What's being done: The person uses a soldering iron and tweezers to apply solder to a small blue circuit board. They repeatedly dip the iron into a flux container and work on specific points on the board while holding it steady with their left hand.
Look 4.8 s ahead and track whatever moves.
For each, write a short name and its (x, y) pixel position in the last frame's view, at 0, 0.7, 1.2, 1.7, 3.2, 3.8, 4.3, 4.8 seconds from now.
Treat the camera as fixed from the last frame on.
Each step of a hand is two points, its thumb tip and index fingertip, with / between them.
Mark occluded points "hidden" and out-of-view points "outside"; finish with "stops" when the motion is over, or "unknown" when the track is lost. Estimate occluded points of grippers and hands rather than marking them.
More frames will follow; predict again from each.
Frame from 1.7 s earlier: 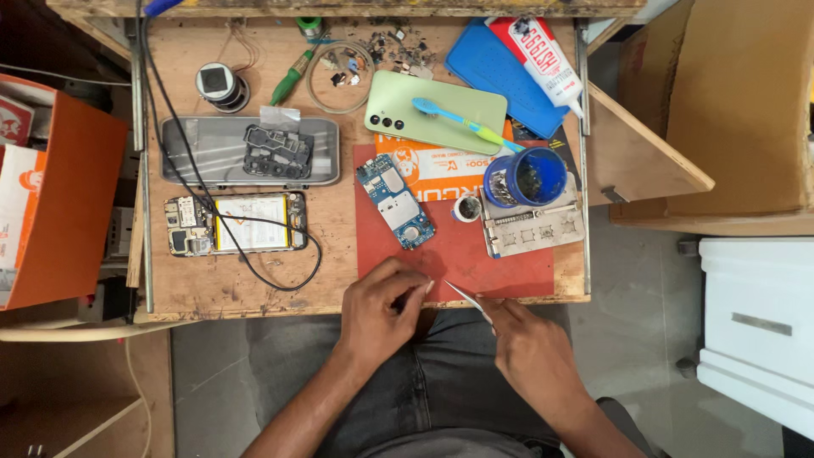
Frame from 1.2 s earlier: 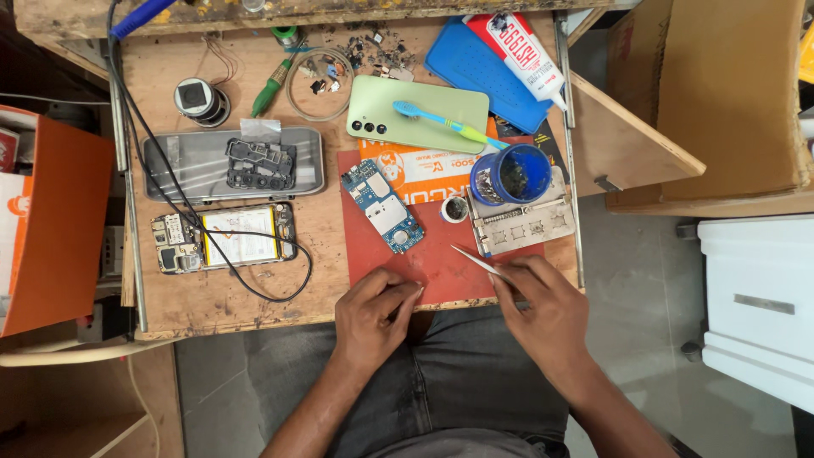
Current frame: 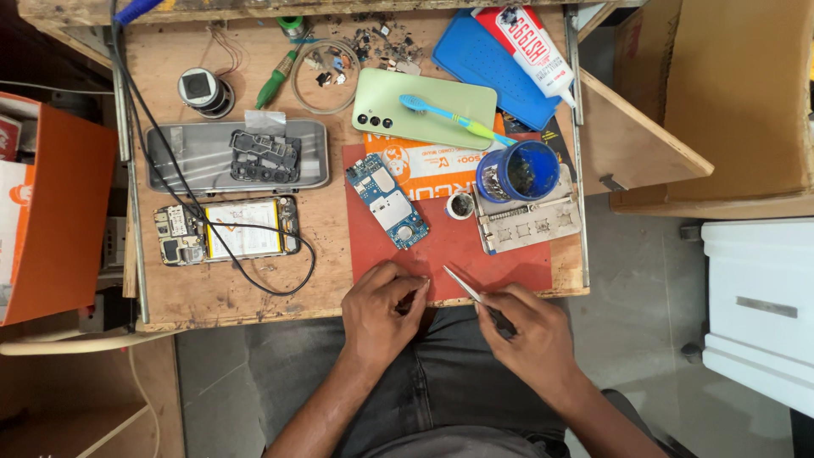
metal tweezers: (476, 295) (470, 300) (467, 301) (465, 296) hidden hidden (471, 264) (471, 264)
blue-handled soldering iron: (144, 4) (144, 4) (144, 4) (144, 4) (144, 4) outside (265, 412) (514, 302)
right hand: (481, 306)/(484, 295) (476, 308)/(478, 297) (472, 308)/(474, 298) (473, 312)/(471, 298) (433, 233)/(429, 210) (204, 0)/outside (364, 416)/(341, 420) (511, 305)/(518, 294)

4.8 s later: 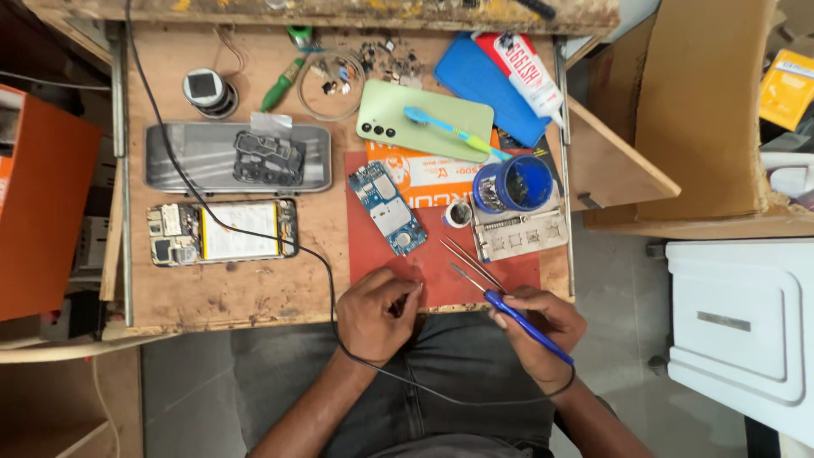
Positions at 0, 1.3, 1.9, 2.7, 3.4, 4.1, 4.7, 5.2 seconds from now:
blue-handled soldering iron: (506, 309) (492, 316) (491, 317) (490, 317) (504, 287) (508, 284) (528, 266) (510, 234)
right hand: (499, 312)/(505, 302) (486, 311)/(497, 313) (483, 307)/(498, 314) (482, 310)/(493, 315) (500, 283)/(509, 277) (505, 278)/(510, 273) (517, 260)/(523, 255) (488, 227)/(497, 226)

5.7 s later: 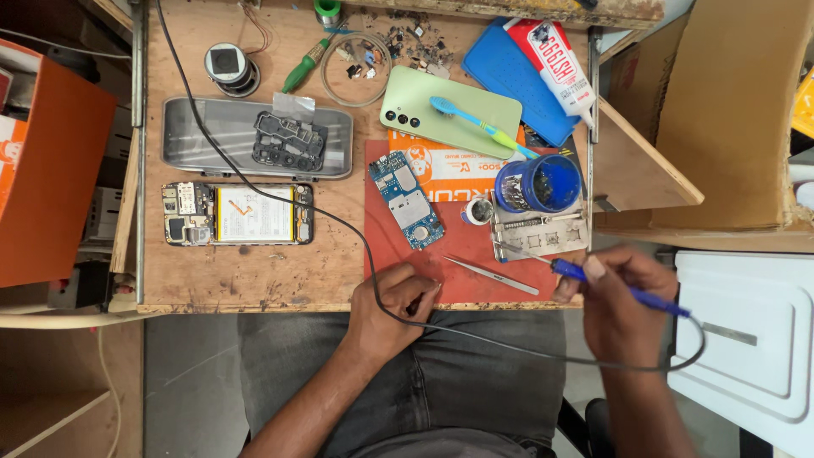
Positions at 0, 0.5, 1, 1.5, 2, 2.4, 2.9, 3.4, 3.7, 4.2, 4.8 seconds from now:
blue-handled soldering iron: (589, 276) (512, 314) stops
right hand: (594, 267)/(589, 266) (504, 315)/(508, 309) (506, 311)/(512, 308) (499, 313)/(506, 307) (497, 313)/(504, 307) (500, 311)/(504, 305) stops

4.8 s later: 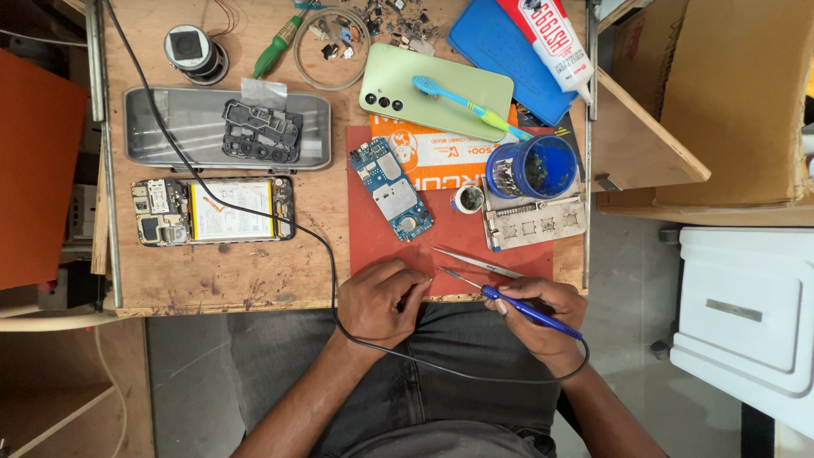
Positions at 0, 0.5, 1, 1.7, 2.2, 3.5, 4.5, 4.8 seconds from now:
blue-handled soldering iron: (509, 302) (503, 303) (509, 301) (505, 302) (510, 303) (512, 302) (526, 306) (504, 334)
right hand: (498, 301)/(503, 296) (494, 303)/(500, 296) (498, 300)/(503, 295) (495, 302)/(500, 296) (498, 300)/(503, 296) (501, 294)/(511, 295) (517, 288)/(530, 306) (492, 333)/(500, 333)

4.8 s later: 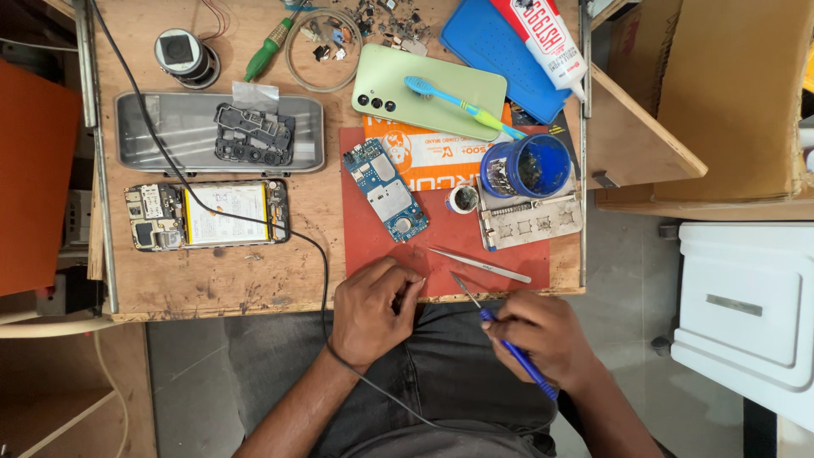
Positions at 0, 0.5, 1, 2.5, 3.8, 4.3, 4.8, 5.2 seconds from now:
blue-handled soldering iron: (500, 333) (497, 342) (516, 326) (404, 207) (436, 261) (445, 255) stops
small blue circuit board: (385, 191) (385, 191) (385, 191) (379, 203) (388, 262) stops
left hand: (419, 281)/(412, 281) (419, 283)/(410, 282) (417, 281)/(409, 283) (345, 195)/(343, 189) (366, 236)/(361, 229) stops
right hand: (488, 333)/(496, 333) (488, 344)/(490, 342) (504, 327)/(512, 316) (380, 242)/(372, 197) (424, 260)/(433, 249) (437, 250)/(451, 235) (436, 253)/(446, 242) (435, 255)/(446, 242)

